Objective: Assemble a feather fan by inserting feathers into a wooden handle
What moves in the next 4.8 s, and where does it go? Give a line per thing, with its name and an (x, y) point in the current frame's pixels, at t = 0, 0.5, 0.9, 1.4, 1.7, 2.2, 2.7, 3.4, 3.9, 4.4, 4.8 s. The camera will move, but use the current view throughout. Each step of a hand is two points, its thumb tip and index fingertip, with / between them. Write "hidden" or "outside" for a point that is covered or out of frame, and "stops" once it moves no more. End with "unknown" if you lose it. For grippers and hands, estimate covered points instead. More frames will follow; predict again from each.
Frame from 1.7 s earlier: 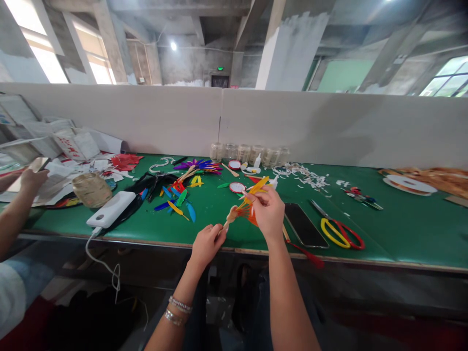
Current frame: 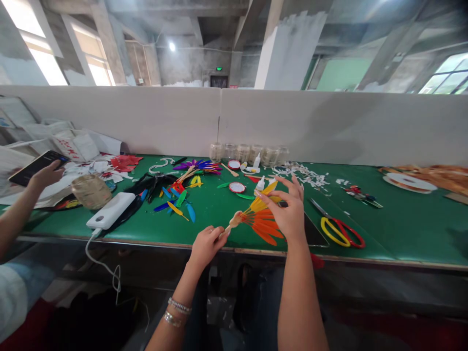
feather fan with wooden handle: (239, 217) (221, 203) (223, 203) (223, 203) (217, 204) (221, 213) stops
yellow feather: (265, 193) (234, 176) (237, 176) (239, 182) (227, 185) (230, 198) (230, 198) (230, 198) (230, 198) hidden hidden
yellow feather: (175, 209) (175, 209) (175, 209) (175, 209) (175, 209) (175, 209) (175, 206) (176, 201) (212, 200) (223, 199) (224, 198)
left hand: (227, 234)/(224, 236) (218, 224)/(215, 230) (219, 225)/(215, 233) (219, 225)/(215, 233) (218, 219)/(214, 230) (204, 213)/(194, 220) (185, 213)/(180, 214) (179, 215)/(177, 220) (206, 218)/(204, 231) (211, 220)/(210, 235) (209, 219)/(207, 231)
right hand: (262, 194)/(265, 199) (237, 204)/(235, 206) (231, 208)/(228, 207) (229, 209)/(229, 209) (249, 201)/(246, 201) (246, 199)/(246, 202) (262, 191)/(256, 200) (248, 195)/(248, 206) (209, 207)/(202, 206) (216, 203)/(211, 208) (216, 202)/(211, 207)

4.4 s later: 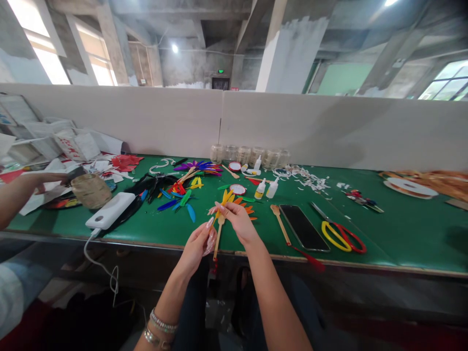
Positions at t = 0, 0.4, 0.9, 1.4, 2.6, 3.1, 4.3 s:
feather fan with wooden handle: (222, 217) (222, 217) (222, 217) (223, 216) (223, 217) (223, 216) (204, 197)
yellow feather: (225, 202) (226, 201) (241, 195) (243, 195) (231, 199) (240, 196) (232, 200)
left hand: (212, 222)/(210, 237) (210, 222)/(207, 233) (221, 236)/(220, 252) (218, 231)/(217, 251) (218, 224)/(213, 238) (217, 230)/(216, 245) (210, 216)/(209, 223)
right hand: (218, 205)/(212, 210) (217, 204)/(212, 209) (234, 196)/(229, 197) (236, 196)/(230, 200) (222, 201)/(218, 210) (232, 197)/(228, 202) (225, 206)/(227, 212)

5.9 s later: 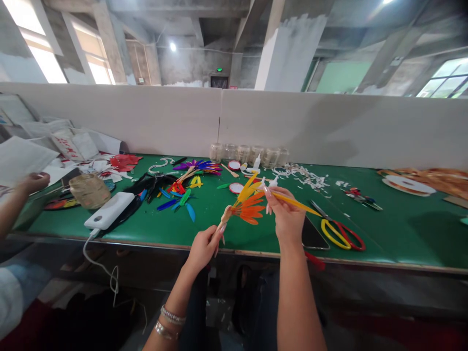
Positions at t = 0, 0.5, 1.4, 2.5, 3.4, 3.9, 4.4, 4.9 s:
yellow feather: (294, 203) (261, 191) (256, 192) (253, 189) (251, 190) (249, 186) (238, 179) (241, 183)
right hand: (267, 194)/(267, 191) (244, 198)/(252, 214) (240, 199)/(248, 212) (241, 199)/(242, 211) (237, 204)/(234, 204) (243, 201)/(247, 192) (228, 213)/(231, 216) (226, 214)/(228, 216)

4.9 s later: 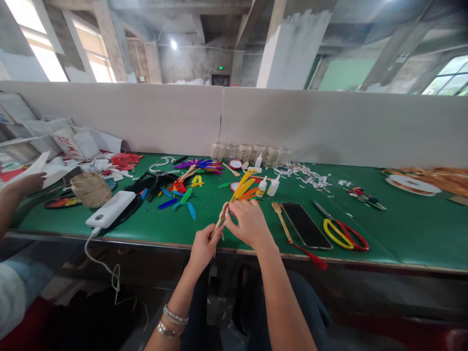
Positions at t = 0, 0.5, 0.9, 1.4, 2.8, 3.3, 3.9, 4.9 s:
feather fan with wooden handle: (226, 208) (226, 207) (221, 203) (220, 215) (224, 213) stops
yellow feather: (243, 181) (244, 181) (231, 178) (223, 197) stops
yellow feather: (197, 184) (197, 184) (197, 184) (197, 184) (197, 181) (184, 167) (197, 205) (199, 205)
left hand: (221, 228)/(219, 239) (223, 228)/(217, 241) (219, 223)/(218, 236) (217, 226)/(214, 227) (198, 182)/(199, 184) (184, 163)/(187, 162) (184, 202)/(197, 200) (198, 201)/(201, 194)
right hand: (227, 213)/(230, 215) (227, 211)/(229, 213) (232, 208)/(238, 217) (243, 201)/(250, 216) (236, 217)/(245, 230) (233, 207)/(237, 222) (210, 212)/(211, 222) (209, 212)/(214, 225)

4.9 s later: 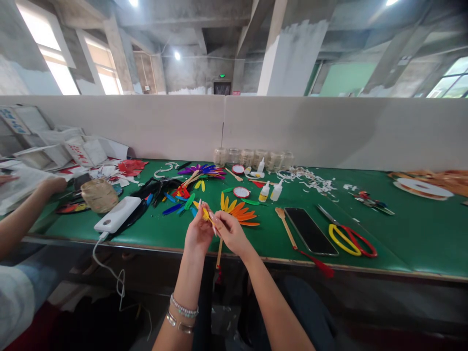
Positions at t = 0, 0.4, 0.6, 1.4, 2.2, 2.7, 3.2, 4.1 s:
feather fan with wooden handle: (227, 216) (227, 216) (227, 216) (227, 216) (227, 216) (223, 222) (217, 210) (205, 207)
yellow feather: (203, 211) (198, 209) (196, 210) (189, 215) (190, 216) (190, 217) (176, 209) (174, 197)
left hand: (201, 207)/(204, 200) (194, 205)/(194, 197) (190, 206)/(190, 197) (189, 211)/(188, 207) (190, 212)/(190, 208) (191, 214)/(190, 210) (178, 206)/(179, 205) (177, 194)/(173, 197)
right hand: (212, 218)/(217, 230) (217, 221)/(220, 232) (220, 221)/(219, 228) (228, 227)/(235, 246) (225, 231)/(230, 240) (219, 229)/(223, 229) (218, 221)/(223, 229) (207, 224)/(212, 230)

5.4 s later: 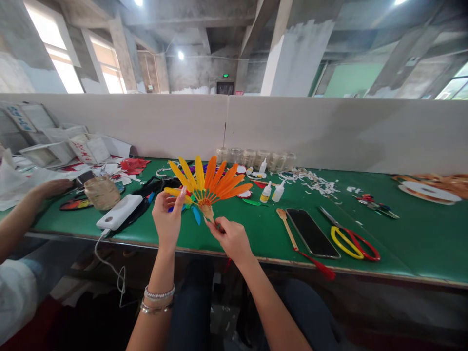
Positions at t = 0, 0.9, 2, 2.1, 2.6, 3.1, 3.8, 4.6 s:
feather fan with wooden handle: (206, 206) (204, 207) (204, 208) (204, 208) (204, 209) (223, 197) (231, 221) (231, 225)
yellow feather: (178, 194) (175, 196) (176, 198) (176, 198) (176, 199) (201, 180) (217, 212) (219, 212)
left hand: (183, 192)/(179, 192) (190, 200)/(186, 204) (208, 200)/(210, 201) (208, 200)/(210, 202) (209, 200)/(211, 203) (205, 206)/(209, 204) (188, 197)/(187, 193) (187, 192)/(181, 193)
right hand: (209, 223)/(213, 229) (208, 227)/(213, 232) (207, 228)/(212, 232) (207, 227)/(212, 233) (207, 227)/(213, 231) (224, 215)/(227, 221) (233, 229)/(240, 242) (233, 235)/(237, 243)

